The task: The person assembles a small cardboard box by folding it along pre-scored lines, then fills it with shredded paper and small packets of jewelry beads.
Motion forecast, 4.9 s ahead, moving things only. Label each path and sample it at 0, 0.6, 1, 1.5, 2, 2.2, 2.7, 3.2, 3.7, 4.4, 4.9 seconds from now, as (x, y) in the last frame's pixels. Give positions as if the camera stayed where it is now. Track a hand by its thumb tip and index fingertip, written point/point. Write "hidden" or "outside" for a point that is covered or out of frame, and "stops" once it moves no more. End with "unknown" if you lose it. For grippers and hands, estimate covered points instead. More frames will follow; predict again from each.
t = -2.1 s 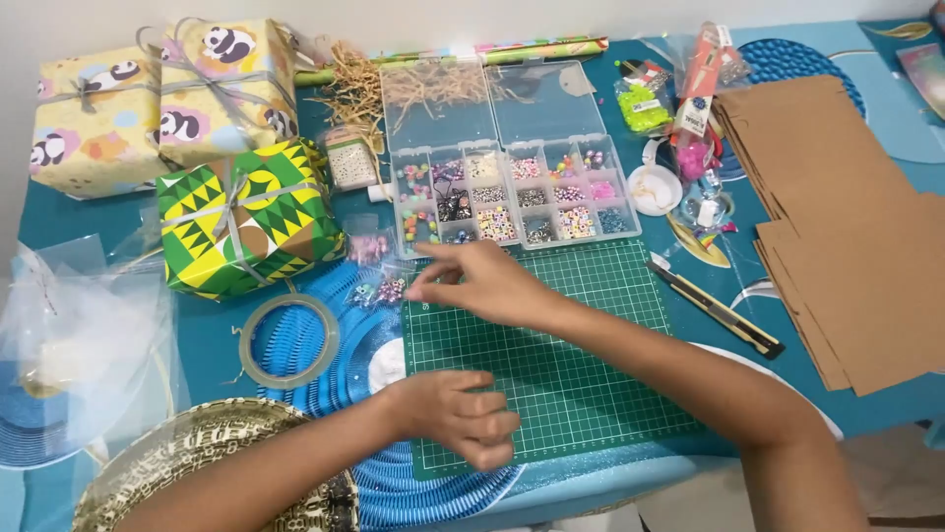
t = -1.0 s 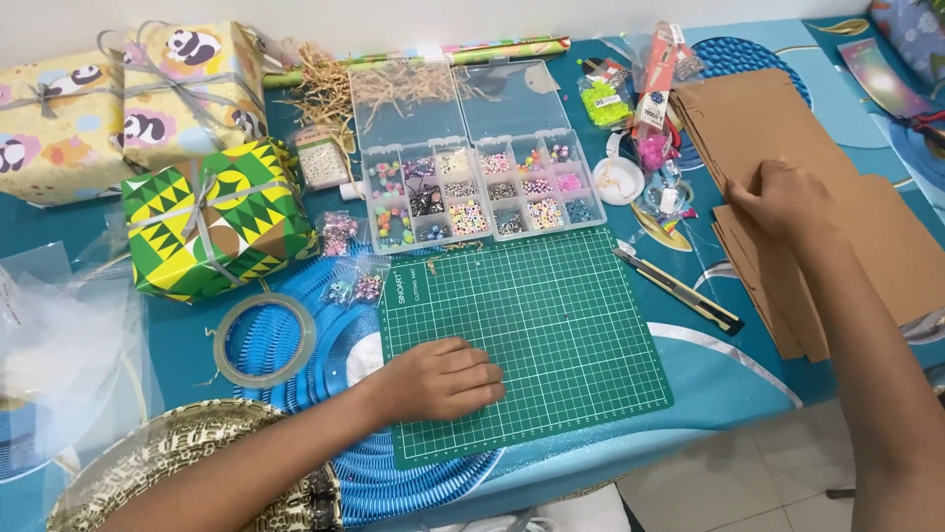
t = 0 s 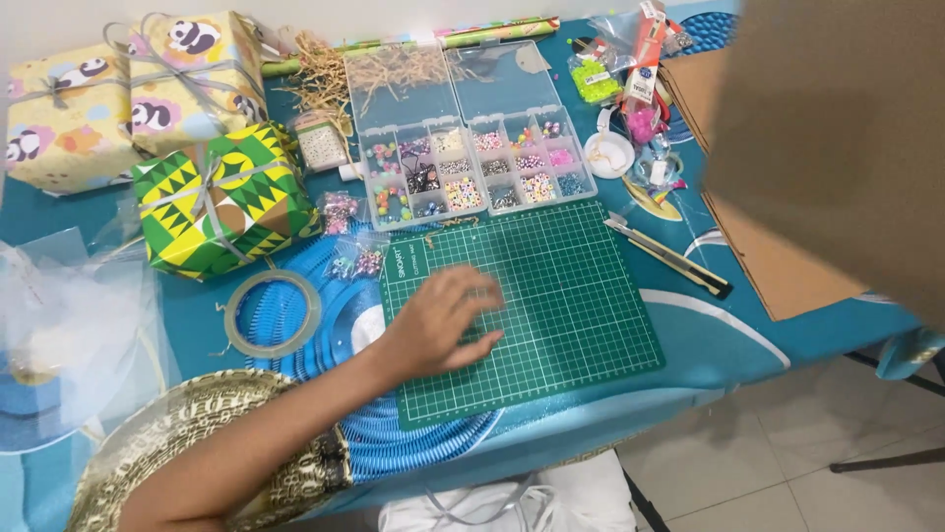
brown cardboard box blank: (842, 155) (501, 281) (498, 264) (490, 262) (479, 259) (478, 262) (498, 265) (501, 260) (499, 263) (495, 268) (490, 268)
left hand: (502, 334)/(503, 303) (411, 300)/(396, 227) (393, 320)/(371, 284) (414, 312)/(400, 280) (455, 302)/(448, 269) (459, 316)/(446, 269) (501, 287)/(529, 275) (525, 296)/(527, 303) (526, 294)/(536, 294) (567, 425)/(540, 361) (535, 403)/(536, 415)
right hand: (908, 54)/(918, 32) (607, 173)/(597, 154) (626, 263)/(624, 263) (580, 295)/(597, 294) (506, 310)/(522, 304) (541, 276)/(533, 267) (569, 251)/(541, 246) (569, 257)/(551, 255) (606, 297)/(588, 294) (610, 397)/(600, 402) (558, 337)/(541, 326)

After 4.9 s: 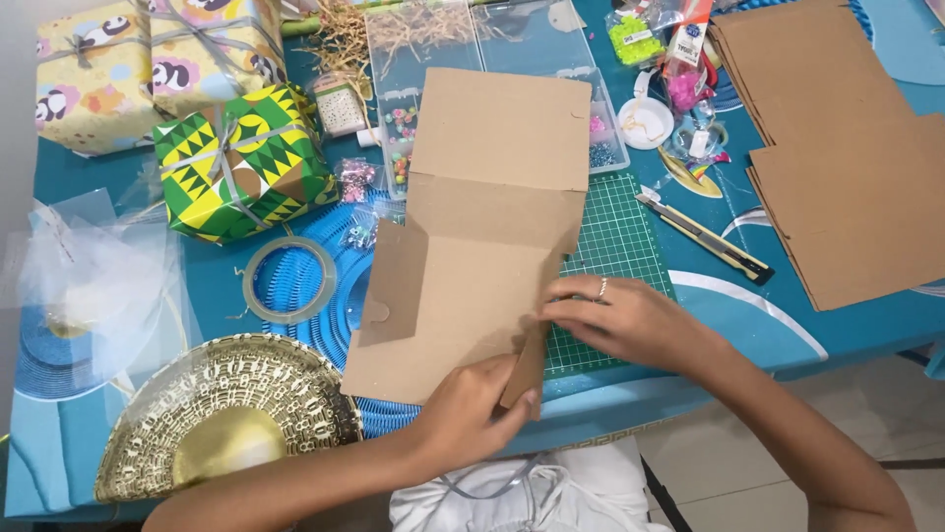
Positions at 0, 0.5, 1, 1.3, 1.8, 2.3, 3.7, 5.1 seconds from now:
brown cardboard box blank: (484, 248) (483, 243) (502, 231) (505, 235) (513, 233) stops
left hand: (533, 390)/(534, 401) (508, 351)/(506, 384) (567, 333)/(548, 329) (539, 381)/(548, 350) (533, 370)/(541, 337) (528, 368)/(539, 325) (525, 372)/(538, 325) (533, 379)/(529, 349)
right hand: (562, 322)/(544, 310) (577, 340)/(571, 348) (557, 346)/(559, 355) (556, 363)/(562, 363) (560, 363)/(560, 363) (546, 365)/(547, 368) (543, 364)/(545, 369) (547, 373)/(548, 366)

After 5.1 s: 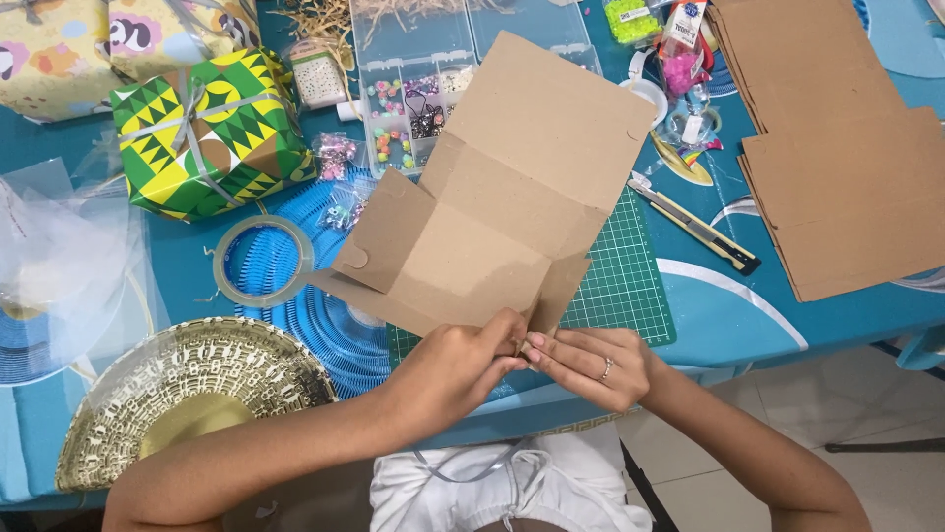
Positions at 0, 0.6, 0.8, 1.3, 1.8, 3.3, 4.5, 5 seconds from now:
brown cardboard box blank: (499, 210) (502, 216) (502, 215) (501, 210) (503, 210) (497, 228) (479, 227) (466, 239)
left hand: (519, 368)/(515, 337) (523, 377)/(537, 320) (522, 376)/(542, 309) (518, 381)/(546, 310) (514, 378)/(532, 317) (458, 355)/(463, 355) (541, 367)/(527, 343) (514, 349)/(524, 367)
right hand: (533, 361)/(535, 354) (535, 366)/(533, 360) (537, 369)/(532, 357) (531, 371)/(530, 360) (525, 346)/(551, 325) (604, 323)/(594, 332) (533, 375)/(541, 380) (552, 372)/(551, 384)

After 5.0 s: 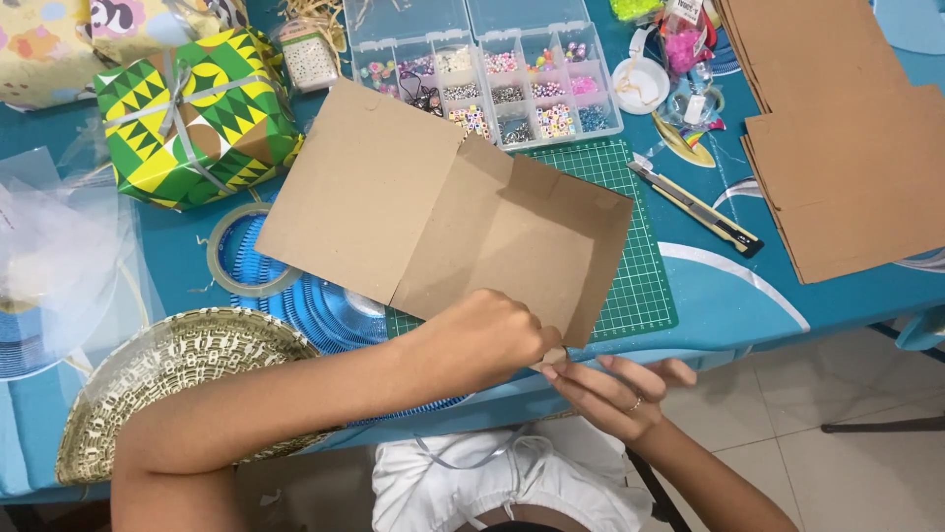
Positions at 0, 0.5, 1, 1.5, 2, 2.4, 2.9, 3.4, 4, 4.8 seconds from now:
brown cardboard box blank: (461, 225) (455, 223) (450, 233) (456, 239) (444, 229) (454, 238) (475, 243) (473, 244) (489, 229) (481, 253)
left hand: (511, 336)/(521, 353) (509, 334)/(549, 341) (533, 363)/(548, 355) (409, 350)/(427, 303) (420, 317)/(426, 314) (429, 305)/(465, 308) (498, 335)/(510, 317) (442, 310)/(449, 307) (529, 286)/(521, 291) (508, 321)/(507, 326)
right hand: (549, 358)/(548, 371) (561, 363)/(555, 367) (551, 357)/(570, 328) (538, 383)/(540, 343) (490, 331)/(474, 328) (518, 343)/(497, 354) (526, 332)/(526, 343) (534, 346)/(528, 360) (525, 330)/(526, 341) (513, 336)/(516, 356)

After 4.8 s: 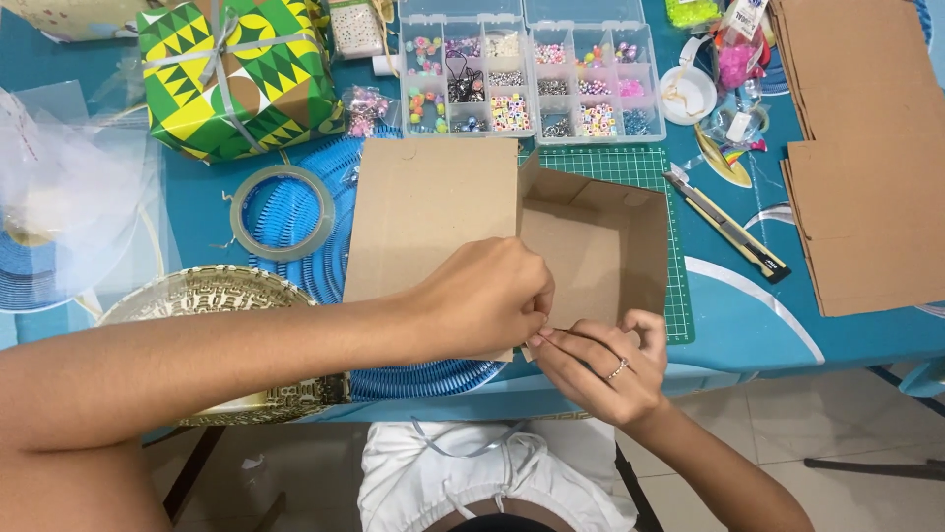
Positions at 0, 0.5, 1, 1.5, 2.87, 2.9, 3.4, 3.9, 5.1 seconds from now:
brown cardboard box blank: (517, 244) (516, 246) (519, 242) (520, 239) (518, 261) (517, 259) (515, 292) (505, 298) (526, 304)
left hand: (536, 315)/(533, 320) (540, 326)/(542, 327) (523, 347)/(539, 318) (524, 327)/(544, 302) (542, 179)/(538, 152) (540, 177)/(534, 153) (522, 205)/(525, 208) (492, 203)/(486, 206) (551, 226)/(558, 188)
right hand: (541, 331)/(541, 351) (541, 329)/(542, 344) (546, 319)/(546, 335) (542, 340)/(550, 298) (570, 195)/(565, 186) (571, 197)/(564, 187) (603, 205)/(601, 194) (619, 205)/(616, 198) (560, 209)/(555, 212)

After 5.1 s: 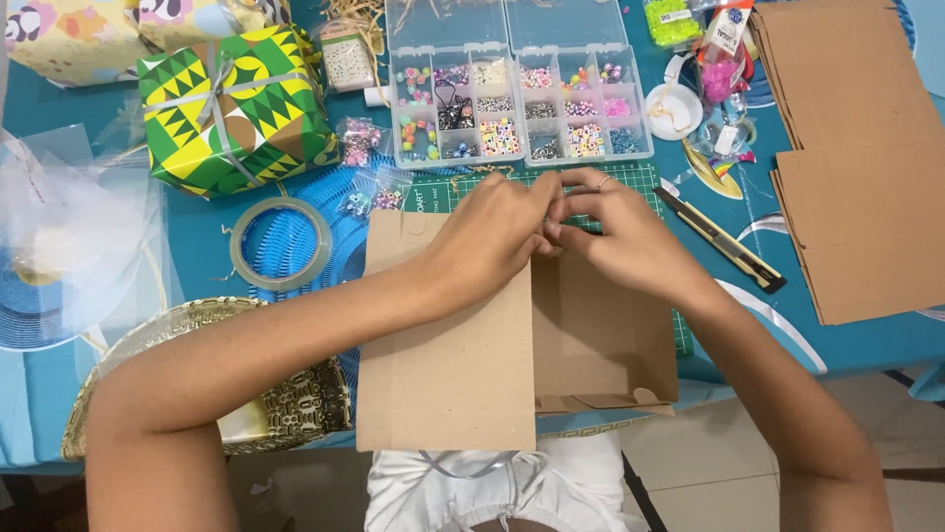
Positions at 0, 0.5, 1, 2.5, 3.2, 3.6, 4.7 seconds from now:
brown cardboard box blank: (524, 325) (528, 331) (532, 334) (542, 380) (510, 370) (501, 362) (496, 374)
left hand: (546, 247)/(552, 210) (550, 245)/(559, 208) (540, 225)/(558, 224) (543, 262)/(568, 259) (527, 262)/(543, 261) (524, 269)/(544, 264) (514, 288)/(521, 255)
right hand: (554, 231)/(549, 234) (554, 225)/(545, 242) (570, 229)/(542, 243) (540, 258)/(539, 284) (549, 255)/(524, 277) (557, 263)/(529, 286) (544, 279)/(535, 275)

